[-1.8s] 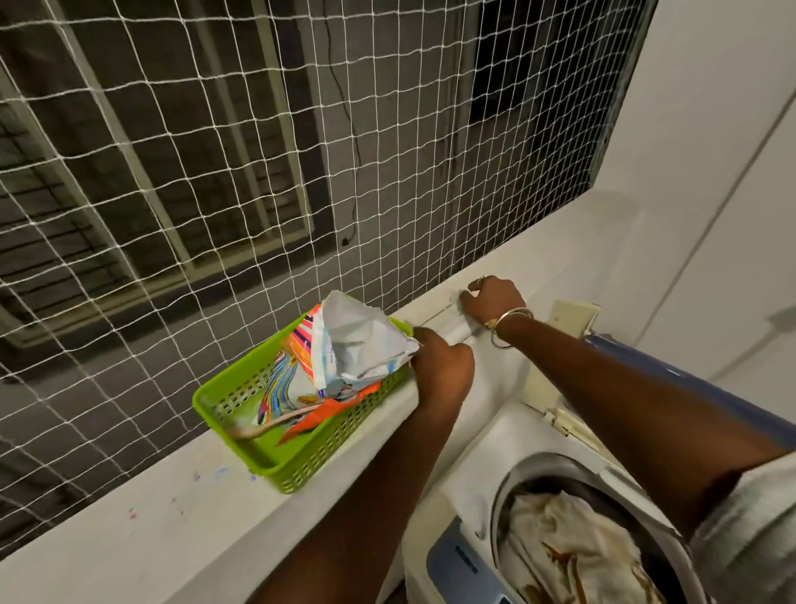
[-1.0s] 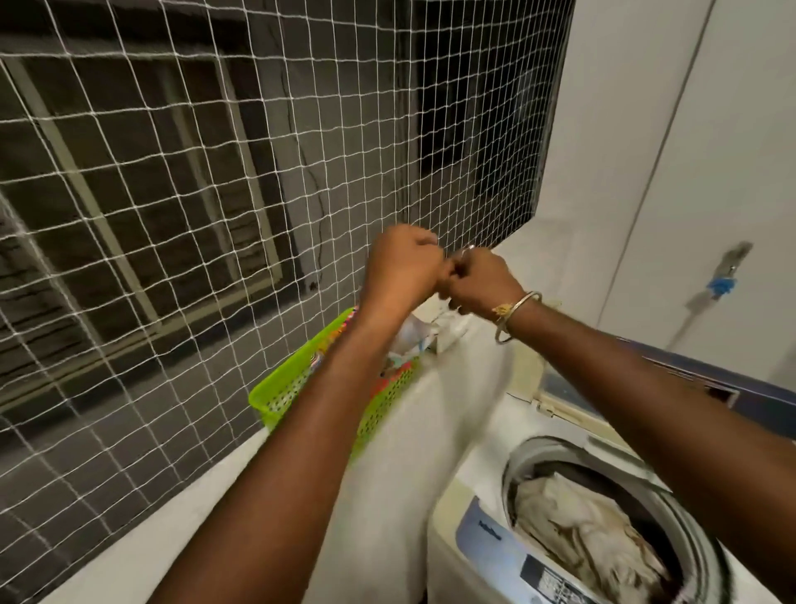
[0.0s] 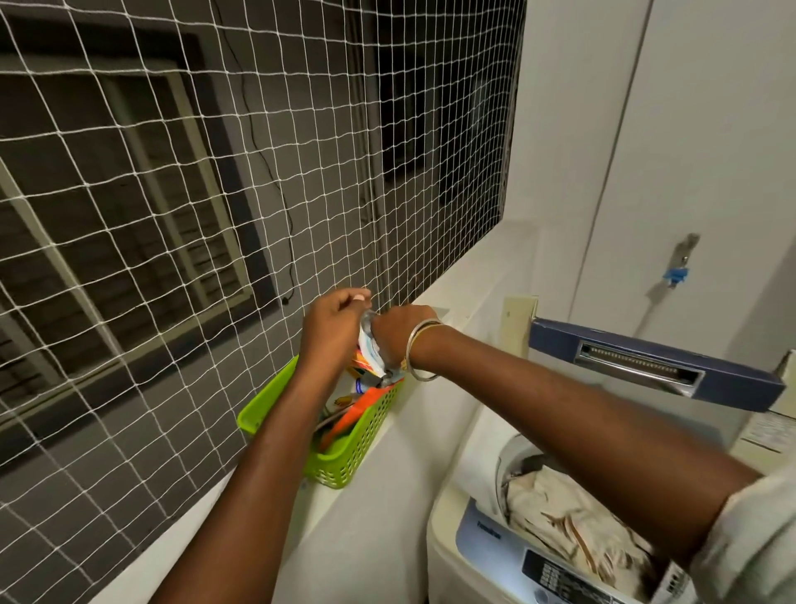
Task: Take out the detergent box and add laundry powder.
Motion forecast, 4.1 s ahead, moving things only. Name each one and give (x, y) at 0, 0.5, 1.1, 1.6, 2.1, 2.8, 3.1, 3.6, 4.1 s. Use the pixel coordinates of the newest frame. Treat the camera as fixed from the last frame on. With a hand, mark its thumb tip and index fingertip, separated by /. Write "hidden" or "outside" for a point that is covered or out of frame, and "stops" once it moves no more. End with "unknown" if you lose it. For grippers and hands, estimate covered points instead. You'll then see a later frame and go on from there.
small metal spoon: hidden hidden hidden hidden (380, 332) (413, 308) (430, 289) (438, 283) (446, 305)
colorful laundry powder bag: (367, 359) (371, 361) (366, 354) (365, 353) (361, 350) (377, 349) stops
left hand: (357, 298)/(369, 293) (365, 302)/(378, 298) (350, 298)/(360, 317) (342, 304)/(356, 333) (338, 304)/(356, 332) (345, 276)/(365, 291) (342, 272)/(363, 286) (336, 269)/(360, 289) (327, 270)/(350, 287)
right hand: (383, 356)/(373, 326) (379, 346)/(381, 330) (398, 325)/(381, 323) (375, 339)/(380, 341) (385, 332)/(382, 339) (436, 287)/(431, 291) (453, 266)/(448, 268) (467, 267)/(460, 268) (459, 286)/(455, 289)

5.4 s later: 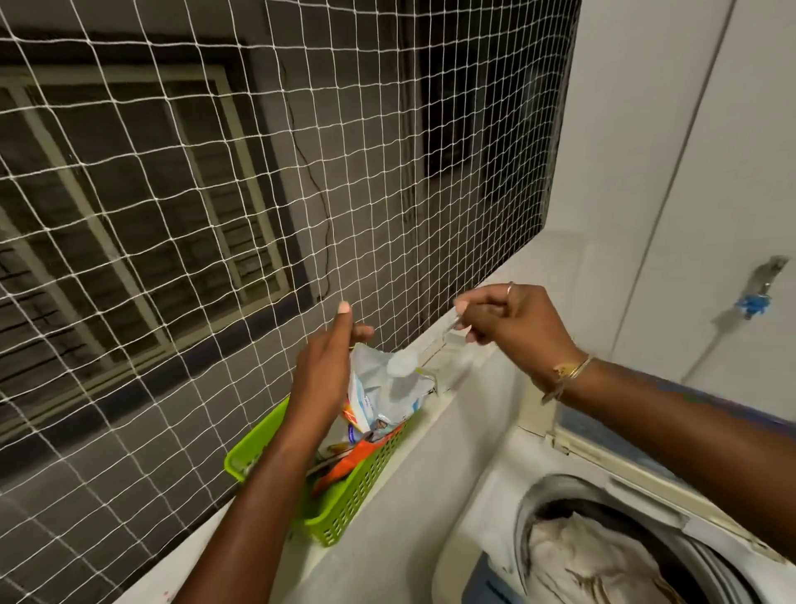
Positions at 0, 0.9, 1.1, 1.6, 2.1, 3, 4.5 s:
small metal spoon: (425, 354) (395, 367) (389, 370) (420, 360) (422, 357) (445, 313) (462, 341)
colorful laundry powder bag: (379, 396) (362, 410) (370, 397) stops
left hand: (340, 304)/(377, 333) (332, 327)/(373, 349) (328, 320)/(367, 343) (326, 309)/(367, 332) (335, 295)/(374, 316) (353, 266)/(382, 292) (333, 267)/(365, 291)
right hand: (457, 311)/(452, 309) (375, 384)/(367, 387) (394, 364)/(387, 366) (444, 340)/(437, 343) (448, 336)/(442, 336) (473, 279)/(475, 287) (479, 321)/(474, 321)

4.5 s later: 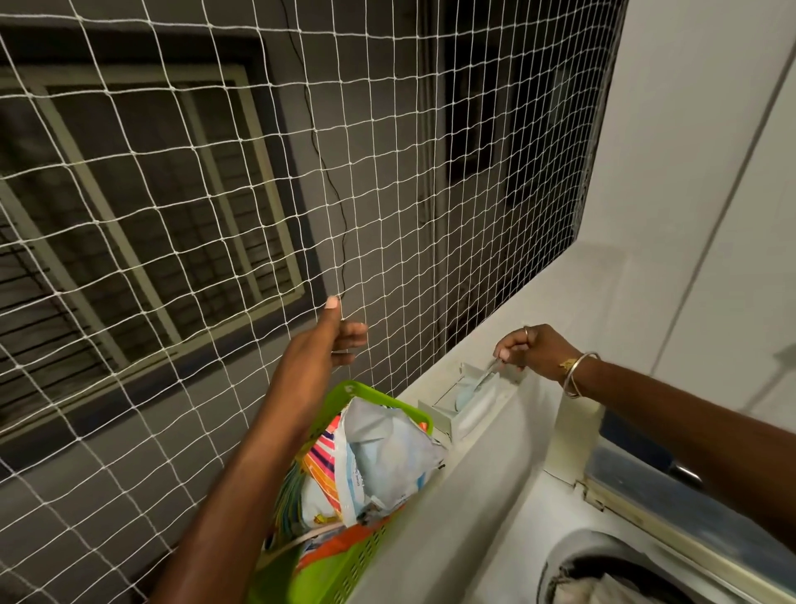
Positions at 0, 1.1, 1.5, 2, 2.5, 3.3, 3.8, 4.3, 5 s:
white plastic detergent box: (469, 400) (469, 400) (469, 400) (469, 400) (469, 400) (469, 400) (496, 385) (473, 392) (487, 392)
small metal spoon: (483, 376) (484, 357) (477, 357) (416, 426) (406, 446) (392, 475) stops
left hand: (327, 301)/(367, 327) (336, 315)/(376, 342) (331, 323)/(368, 347) (323, 339)/(364, 368) (321, 348)/(363, 380) (455, 308)/(453, 316) (485, 386)/(454, 366) (481, 417)/(421, 394) (475, 411)/(434, 392)
right hand: (503, 356)/(498, 356) (513, 332)/(511, 331) (511, 336)/(508, 336) (436, 399)/(437, 398) (365, 454)/(364, 442) (461, 341)/(461, 348) (505, 375)/(501, 354) (483, 399)/(485, 363) (498, 406)/(505, 372)

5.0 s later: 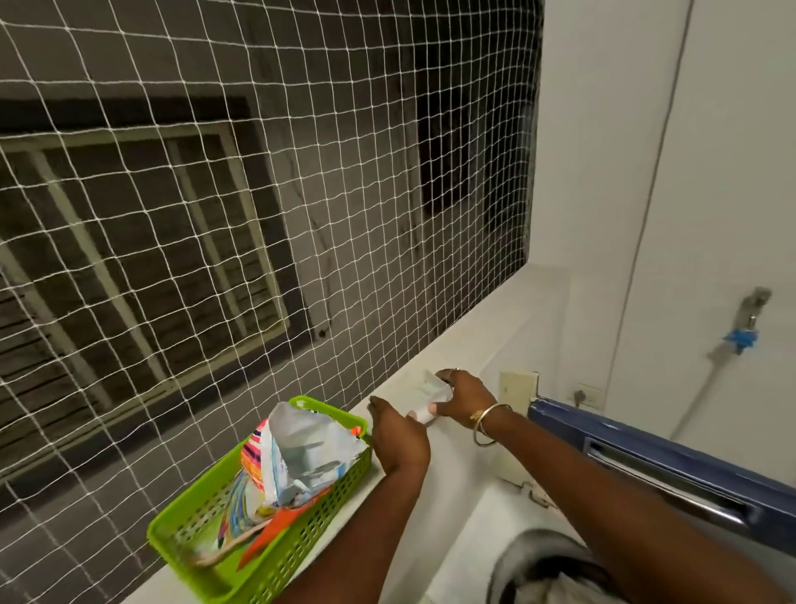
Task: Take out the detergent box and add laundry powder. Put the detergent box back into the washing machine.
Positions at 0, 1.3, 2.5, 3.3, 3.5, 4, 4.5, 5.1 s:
white plastic detergent box: (420, 399) (615, 547) (622, 590) (622, 587) stops
left hand: (409, 416)/(375, 401) (569, 521)/(567, 499) (588, 559)/(592, 575) (587, 551)/(590, 563) (587, 553)/(590, 563) (589, 553)/(591, 558) (590, 553)/(594, 570) (588, 551)/(589, 578)
right hand: (428, 410)/(438, 380) (672, 587)/(671, 562) outside (669, 600)/outside (668, 599)/outside (671, 598)/outside stops

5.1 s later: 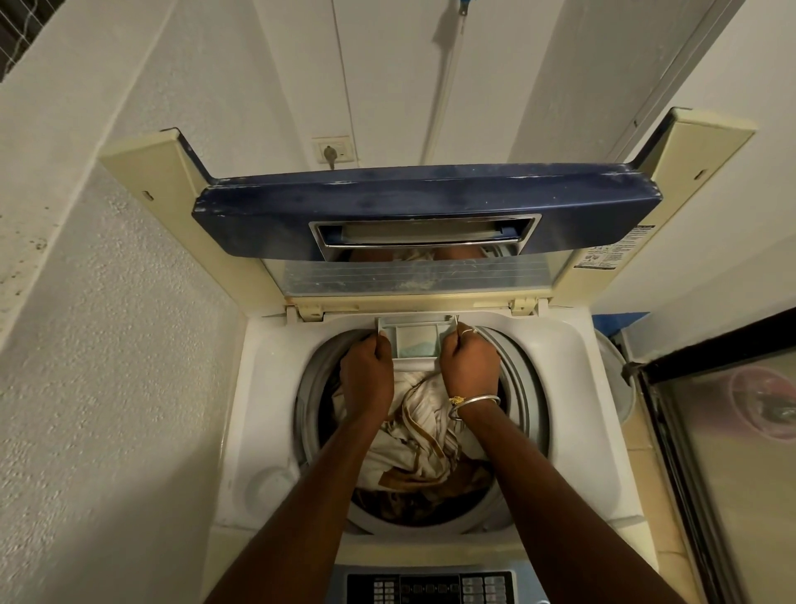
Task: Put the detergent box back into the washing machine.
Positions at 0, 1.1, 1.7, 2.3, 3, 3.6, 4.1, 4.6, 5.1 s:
left hand: (378, 337)/(386, 363) (382, 336)/(386, 362) (378, 337)/(383, 362) (379, 338)/(385, 362) (381, 337)/(388, 361) (379, 334)/(385, 358) (378, 328)/(385, 343) stops
right hand: (456, 328)/(449, 346) (456, 329)/(452, 346) (454, 334)/(450, 353) (455, 334)/(452, 351) (458, 328)/(456, 349) (458, 328)/(455, 348) (459, 325)/(458, 336) stops

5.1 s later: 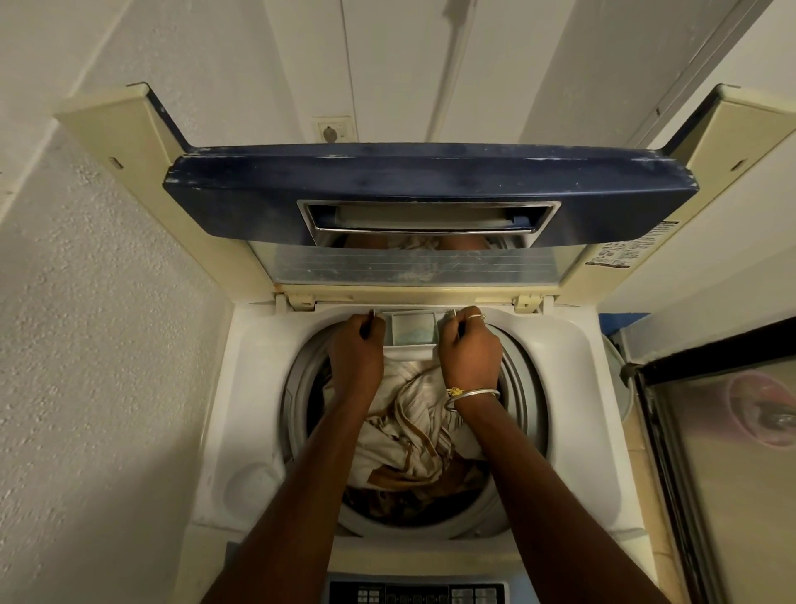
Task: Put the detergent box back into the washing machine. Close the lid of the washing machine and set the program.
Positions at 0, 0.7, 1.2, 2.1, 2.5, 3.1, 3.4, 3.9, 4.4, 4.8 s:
white plastic detergent box: (412, 330) (408, 327) (417, 323) (414, 316) (410, 314) (410, 314) (410, 314) (410, 314) (410, 314) hidden
cream cloth with brown stripes: (408, 425) (408, 425) (408, 425) (408, 425) (408, 425) (403, 426) (399, 439) (422, 466) (416, 491) (416, 491)
left hand: (379, 317)/(381, 330) (386, 346)/(379, 321) (391, 332)/(373, 333) (388, 313)/(373, 331) (399, 347)/(384, 358) (394, 432)/(385, 408) (388, 438)/(378, 410) (413, 493)/(403, 450) (428, 521)/(413, 433) (345, 418)/(384, 324)
right hand: (458, 316)/(456, 326) (455, 315)/(454, 325) (445, 340)/(470, 331) (448, 314)/(460, 343) (440, 350)/(454, 359) (414, 421)/(438, 404) (458, 427)/(441, 417) (458, 514)/(470, 464) (513, 524)/(517, 432) (514, 407)/(511, 307)

